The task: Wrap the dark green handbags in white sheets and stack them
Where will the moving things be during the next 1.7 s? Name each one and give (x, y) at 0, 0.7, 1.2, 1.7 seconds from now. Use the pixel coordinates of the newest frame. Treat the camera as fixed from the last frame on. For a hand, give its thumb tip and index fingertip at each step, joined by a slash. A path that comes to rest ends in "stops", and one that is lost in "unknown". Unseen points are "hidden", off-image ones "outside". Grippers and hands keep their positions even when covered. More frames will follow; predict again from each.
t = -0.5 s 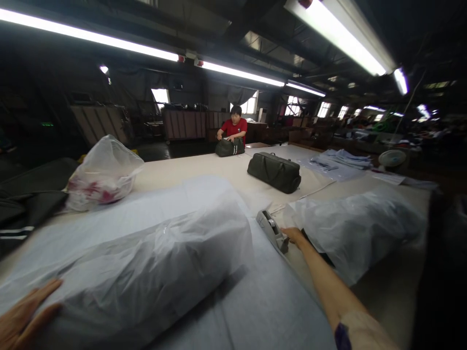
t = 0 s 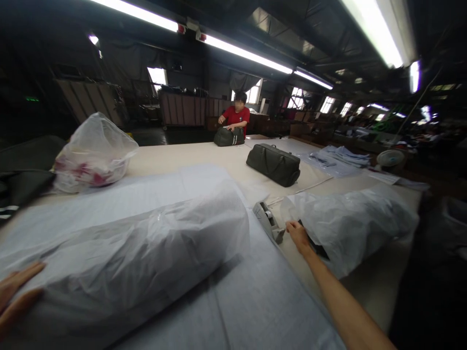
dark green handbag wrapped in white sheet: hidden (132, 276) (82, 301) (71, 304)
right hand: (287, 225)/(285, 228) (240, 238)/(249, 241) (41, 279)/(57, 265) (67, 263)/(67, 241)

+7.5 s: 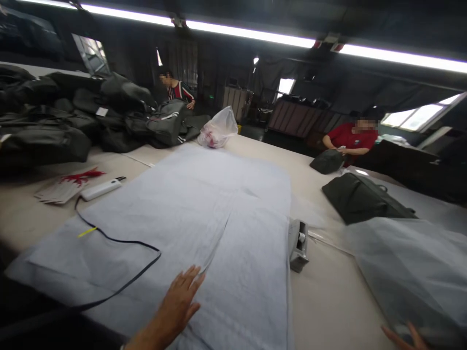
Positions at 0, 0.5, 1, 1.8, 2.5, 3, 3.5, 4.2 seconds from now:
white wrapping sheet: (157, 224) (146, 221) (139, 207) (125, 189) (133, 195) (153, 189) (187, 173) (187, 173)
left hand: (193, 302)/(206, 278) (167, 287)/(170, 282) (160, 275)/(153, 279) (145, 244)/(139, 251) (142, 232)/(140, 243) unknown

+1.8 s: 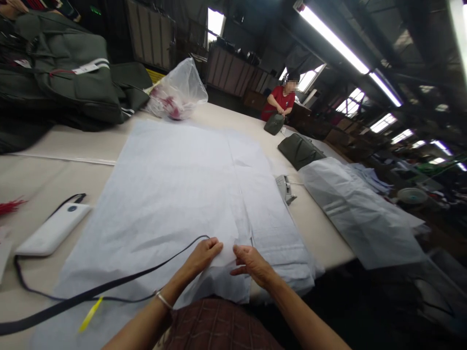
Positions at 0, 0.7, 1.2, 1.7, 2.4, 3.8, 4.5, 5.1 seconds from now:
white wrapping sheet: (171, 209) (170, 212) (178, 194) (185, 162) (185, 162) hidden (185, 146) (185, 146)
white wrapping sheet: (263, 209) (263, 209) (263, 209) (263, 209) (263, 209) (241, 169) (246, 167) (243, 165)
left hand: (223, 244)/(214, 253) (211, 238)/(210, 247) unknown
right hand: (233, 246)/(228, 256) (239, 278)/(250, 286) (254, 249)/(254, 254) (242, 168)/(245, 168) (235, 173)/(240, 171) (219, 163)/(220, 161) (226, 163)/(225, 162) (219, 160)/(215, 156)

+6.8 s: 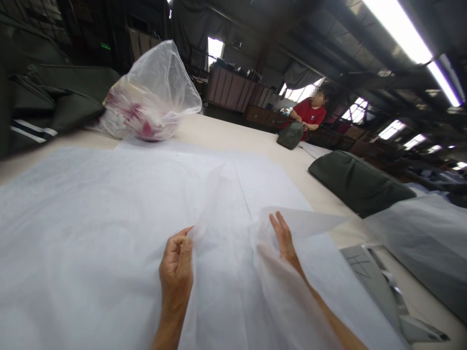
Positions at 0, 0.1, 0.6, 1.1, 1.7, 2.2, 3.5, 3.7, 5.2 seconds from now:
white wrapping sheet: (109, 243) (103, 244) (96, 244) (107, 243) (121, 238) (133, 238) (133, 239) (132, 240) (126, 243)
white wrapping sheet: (299, 258) (287, 253) (284, 242) stops
left hand: (189, 238)/(190, 239) (187, 238)/(189, 240) (175, 243)/(178, 243) (208, 251)/(210, 256) (191, 241)/(190, 241) (224, 259)/(228, 257) (219, 244)/(221, 237) (229, 235)/(228, 228) unknown
right hand: (248, 248)/(252, 220) (230, 260)/(227, 234) (210, 214)/(218, 199) (222, 207)/(224, 195) (228, 216)/(233, 202) (233, 216)/(233, 205) (230, 218)/(231, 204) (230, 218)/(230, 205) (426, 298)/(410, 304)

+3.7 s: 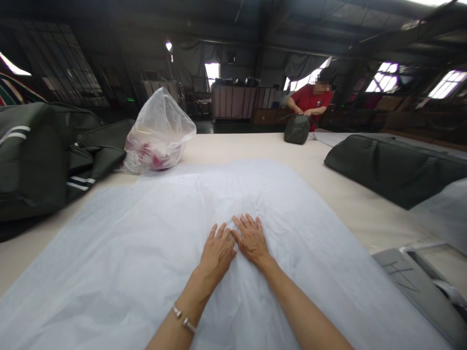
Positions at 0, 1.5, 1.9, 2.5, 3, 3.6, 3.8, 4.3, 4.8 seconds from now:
right hand: (234, 231)/(234, 218) outside outside outside (233, 209)/(231, 205) (236, 206)/(235, 199) (235, 206)/(237, 195) (229, 175)/(236, 165) (234, 201)/(233, 192)

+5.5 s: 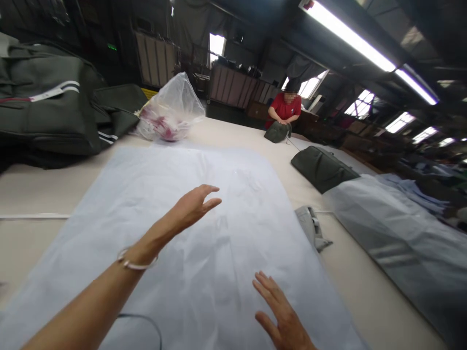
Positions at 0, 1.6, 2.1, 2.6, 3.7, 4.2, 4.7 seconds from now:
white wrapping sheet: (153, 243) hidden hidden (155, 264) (147, 239) stops
right hand: (258, 316)/(252, 284) (246, 318)/(241, 298) (225, 316)/(227, 289) (246, 280)/(247, 269) (226, 212)/(229, 200) (232, 215)/(234, 203) (254, 275)/(251, 255)

